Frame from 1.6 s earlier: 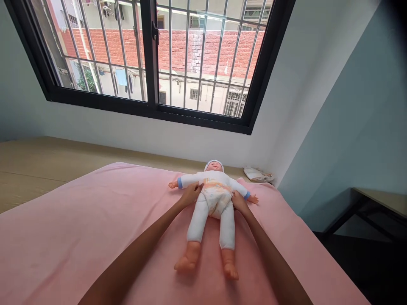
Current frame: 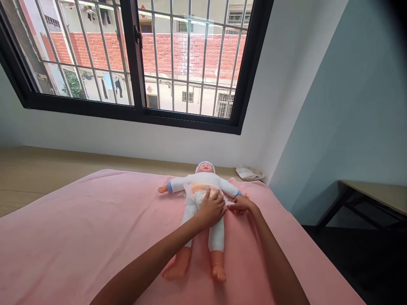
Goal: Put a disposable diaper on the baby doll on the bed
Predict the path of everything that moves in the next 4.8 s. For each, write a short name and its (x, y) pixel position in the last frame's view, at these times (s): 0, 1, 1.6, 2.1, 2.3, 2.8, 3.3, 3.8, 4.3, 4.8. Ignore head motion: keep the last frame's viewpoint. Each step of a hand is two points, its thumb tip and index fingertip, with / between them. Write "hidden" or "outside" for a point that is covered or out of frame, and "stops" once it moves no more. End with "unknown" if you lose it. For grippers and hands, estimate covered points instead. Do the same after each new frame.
left hand: (227, 208)/(225, 204) (229, 215)/(224, 202) (225, 211)/(226, 210) (194, 187)/(191, 185) unknown
right hand: (227, 208)/(234, 207) (217, 188)/(220, 192) (213, 190)/(210, 193) (214, 179)/(212, 181) (187, 205)/(186, 198) (184, 213)/(182, 208) (188, 211)/(186, 207) (189, 209)/(187, 205) (185, 217)/(183, 220) (183, 219)/(182, 222)

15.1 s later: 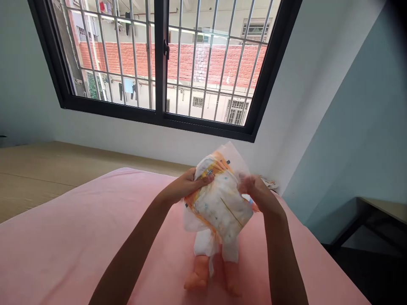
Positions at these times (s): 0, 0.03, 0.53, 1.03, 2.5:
white and orange disposable diaper: (218, 195) (218, 195) (237, 183) (258, 216) (257, 227)
left hand: (215, 179)/(219, 178) (216, 179)/(219, 178) (216, 181)/(214, 180) (222, 205)/(226, 193) unknown
right hand: (242, 175)/(238, 189) (238, 176)/(234, 186) (261, 159)/(260, 162) (272, 207)/(267, 232) (256, 221)/(253, 221)

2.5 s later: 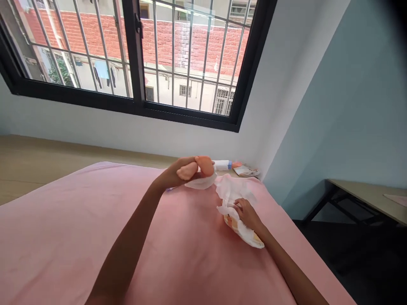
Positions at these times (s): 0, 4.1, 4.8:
white and orange disposable diaper: (237, 210) hidden (195, 220)

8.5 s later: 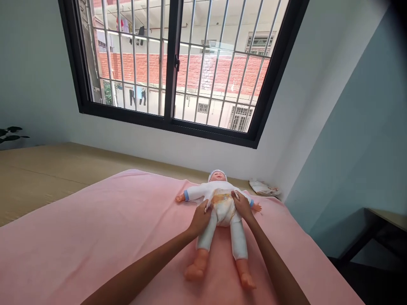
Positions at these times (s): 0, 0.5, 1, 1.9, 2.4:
left hand: (213, 204)/(216, 205) (207, 198)/(210, 200) (210, 194)/(210, 201) (231, 199)/(231, 197) (246, 213)/(240, 210)
right hand: (232, 191)/(233, 199) (239, 198)/(236, 202) (237, 192)/(240, 202) (235, 196)/(236, 202) (241, 208)/(242, 210)

